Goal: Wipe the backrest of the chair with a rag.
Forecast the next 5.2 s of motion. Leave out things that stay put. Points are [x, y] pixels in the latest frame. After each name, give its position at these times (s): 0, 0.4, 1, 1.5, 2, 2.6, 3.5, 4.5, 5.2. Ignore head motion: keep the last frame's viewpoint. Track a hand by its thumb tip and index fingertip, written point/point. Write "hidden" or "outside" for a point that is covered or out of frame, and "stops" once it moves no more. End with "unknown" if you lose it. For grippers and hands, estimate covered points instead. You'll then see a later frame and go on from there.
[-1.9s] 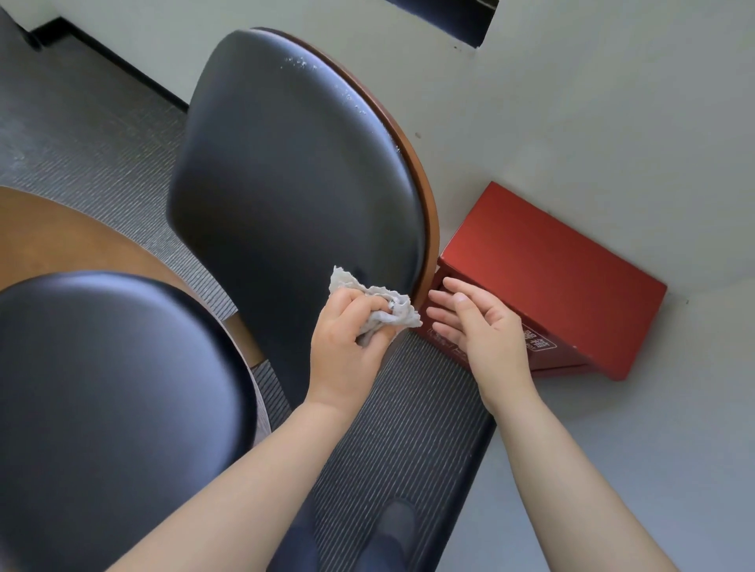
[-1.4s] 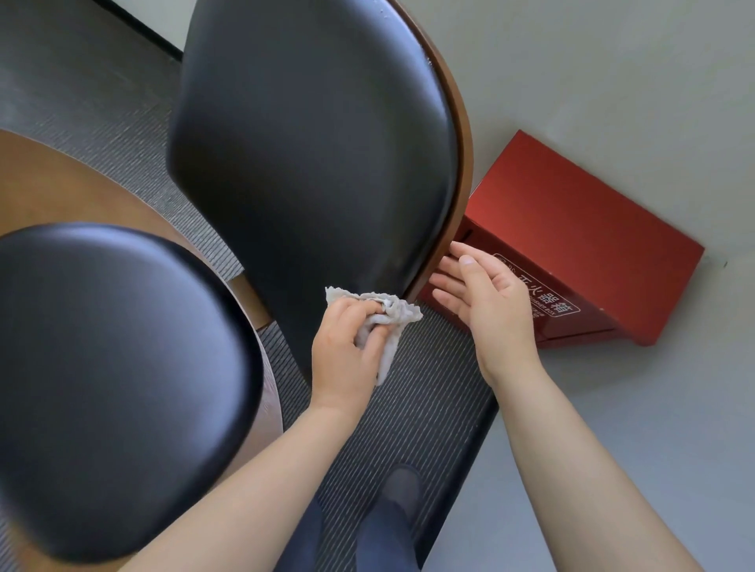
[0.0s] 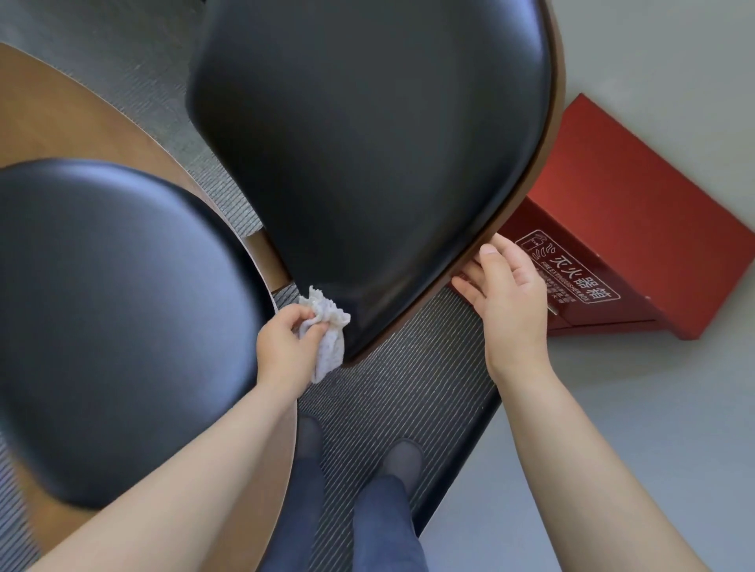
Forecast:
light grey dotted rag: [323, 330] [427, 176] [473, 126] [388, 212] [349, 259] [317, 315] [493, 60] [389, 129] [308, 253]
left hand: [325, 323]/[322, 329] [428, 159]/[420, 164] [489, 111]/[474, 124] [388, 205]/[387, 209] [354, 255]/[351, 257] [317, 302]/[311, 301] [505, 51]/[495, 43] [398, 125]/[391, 124] [316, 249]/[308, 244]
right hand: [485, 247]/[472, 225] [504, 244]/[487, 224] [545, 194]/[523, 170] [517, 217]/[494, 193] [496, 234]/[482, 206] [478, 253]/[468, 228] [537, 191]/[529, 156] [521, 93]/[542, 84] [488, 190]/[523, 180]

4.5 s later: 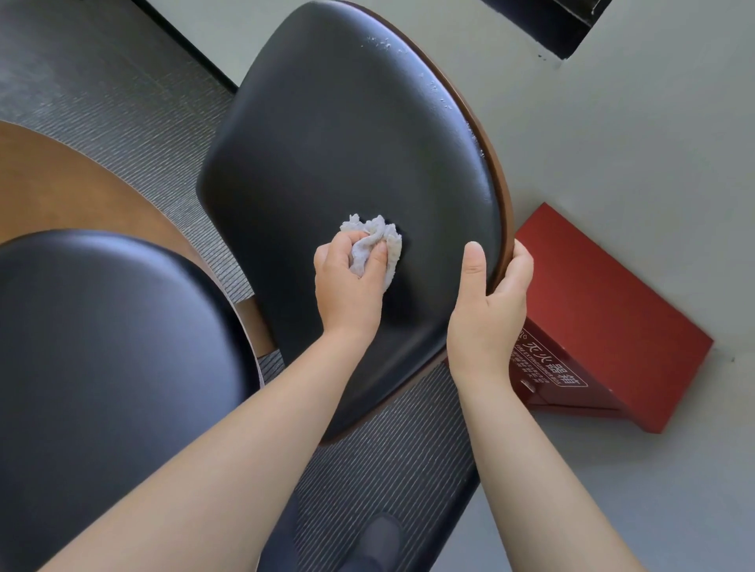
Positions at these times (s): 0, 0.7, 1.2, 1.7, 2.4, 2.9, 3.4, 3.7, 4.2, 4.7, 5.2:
light grey dotted rag: [373, 245] [296, 331] [297, 321] [435, 139] [471, 122] [449, 127] [381, 180] [344, 222] [300, 278] [280, 324] [317, 207]
left hand: [381, 243]/[375, 241] [303, 329]/[296, 322] [299, 321]/[298, 325] [439, 138]/[435, 130] [491, 135]/[468, 115] [464, 139]/[441, 122] [395, 184]/[373, 171] [353, 225]/[339, 211] [307, 284]/[318, 278] [271, 313]/[275, 316] [293, 197]/[317, 198]
right hand: [479, 242]/[497, 230] [455, 310]/[489, 293] [457, 309]/[495, 296] [456, 301]/[492, 289] [468, 293]/[464, 276] [515, 210]/[508, 195] [521, 215]/[512, 196] [524, 217]/[514, 197] [523, 217]/[514, 198] [528, 221]/[519, 199] [521, 218]/[513, 200]

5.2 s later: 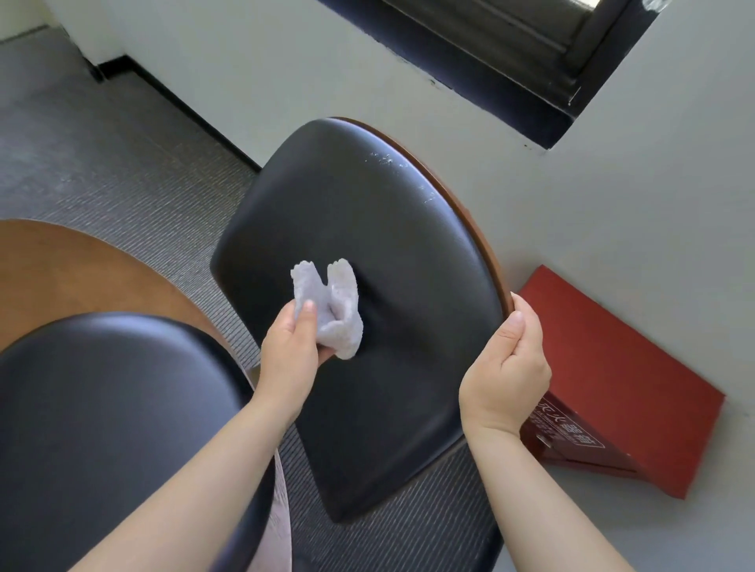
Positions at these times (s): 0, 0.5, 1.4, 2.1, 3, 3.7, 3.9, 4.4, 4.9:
light grey dotted rag: [330, 307] [433, 205] [393, 191] [346, 268] [296, 358] [325, 271] [368, 184] [418, 172] [396, 157]
left hand: [308, 301]/[330, 296] [453, 216]/[428, 174] [411, 196]/[371, 166] [376, 269]/[340, 243] [307, 352]/[289, 338] [332, 277]/[336, 294] [377, 194]/[376, 200] [454, 192]/[435, 153] [427, 175]/[398, 131]
right hand: [524, 320]/[514, 296] [524, 318]/[513, 295] [526, 318]/[513, 297] [524, 320]/[513, 296] [527, 321]/[516, 294] [525, 321]/[517, 298] [523, 320]/[515, 297] [524, 316]/[514, 294] [491, 253]/[483, 248]

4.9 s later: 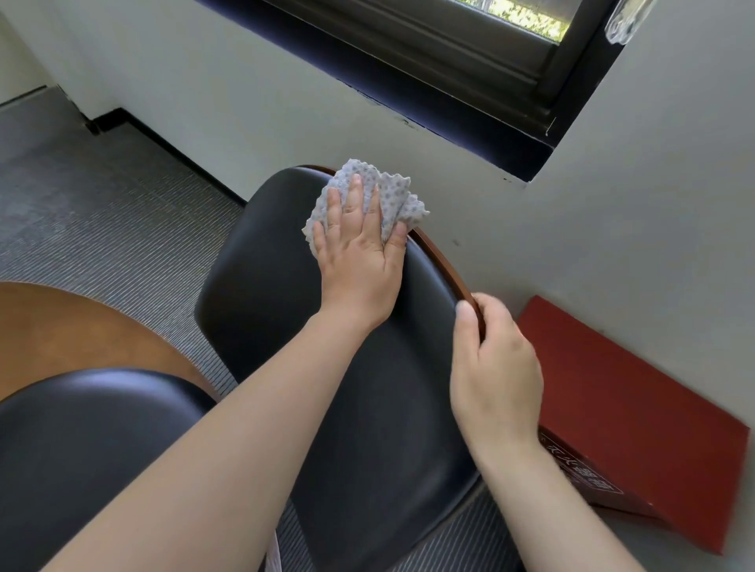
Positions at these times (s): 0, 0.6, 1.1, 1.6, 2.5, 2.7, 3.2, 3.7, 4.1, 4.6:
light grey dotted rag: [366, 203] [341, 201] [320, 221] [280, 315] [256, 403] [250, 371] [244, 291] [294, 179] [340, 196] [312, 176]
left hand: [399, 221]/[367, 177] [376, 212]/[332, 175] [352, 233]/[302, 204] [304, 317]/[277, 298] [260, 400]/[267, 406] [257, 367]/[275, 378] [257, 293]/[282, 325] [301, 181]/[317, 196] [358, 195]/[335, 179] [352, 181]/[302, 160]
right hand: [471, 302]/[464, 295] [444, 274]/[456, 263] [447, 274]/[459, 261] [450, 275]/[461, 263] [451, 275]/[461, 264] [448, 273]/[459, 264] [452, 278]/[442, 281] [425, 223]/[415, 221] [398, 218]/[389, 217] [389, 196]/[377, 200]

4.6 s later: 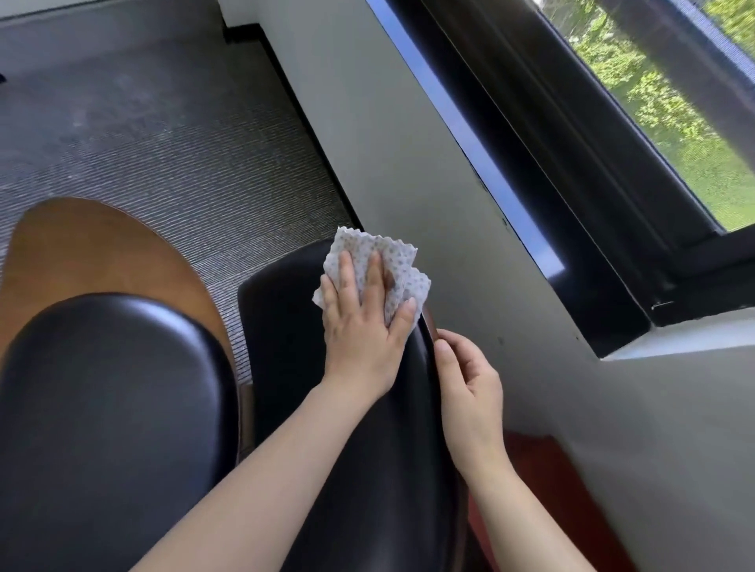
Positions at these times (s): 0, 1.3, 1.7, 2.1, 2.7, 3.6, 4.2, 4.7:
light grey dotted rag: [375, 274] [325, 235] [295, 244] [277, 255] [247, 278] [289, 270] [280, 309] [255, 320]
left hand: [411, 297]/[373, 249] [321, 234]/[320, 234] [292, 242]/[292, 247] [275, 248]/[276, 253] [252, 266]/[250, 266] [285, 275]/[287, 248] [291, 317]/[269, 300] [267, 312]/[251, 303]
right hand: [437, 340]/[426, 327] [373, 267]/[377, 253] [370, 267]/[385, 245] [369, 268]/[388, 246] [369, 268]/[387, 243] [380, 267]/[383, 241] [355, 301]/[348, 259] [336, 325]/[325, 293]

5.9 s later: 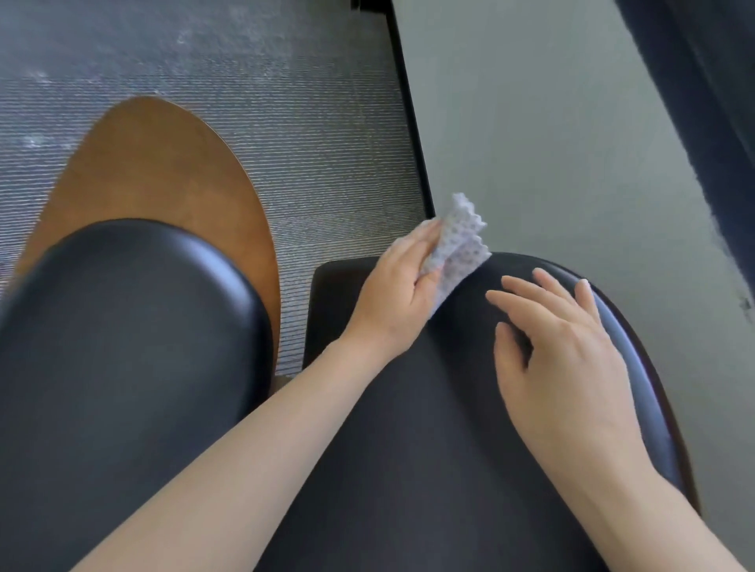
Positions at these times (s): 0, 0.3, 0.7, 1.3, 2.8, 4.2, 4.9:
light grey dotted rag: [455, 250] [517, 238] [426, 217] [551, 251] [505, 247] [323, 260] [308, 333]
left hand: [437, 254]/[447, 217] [498, 243]/[503, 208] [414, 214]/[427, 213] [567, 246]/[541, 244] [493, 236]/[495, 253] [337, 252]/[325, 253] [308, 325]/[310, 337]
right hand: [512, 328]/[492, 297] [558, 325]/[545, 292] [571, 302]/[580, 273] [630, 291]/[590, 302] [643, 279]/[601, 279] [476, 233]/[490, 262] [432, 282]/[432, 282]

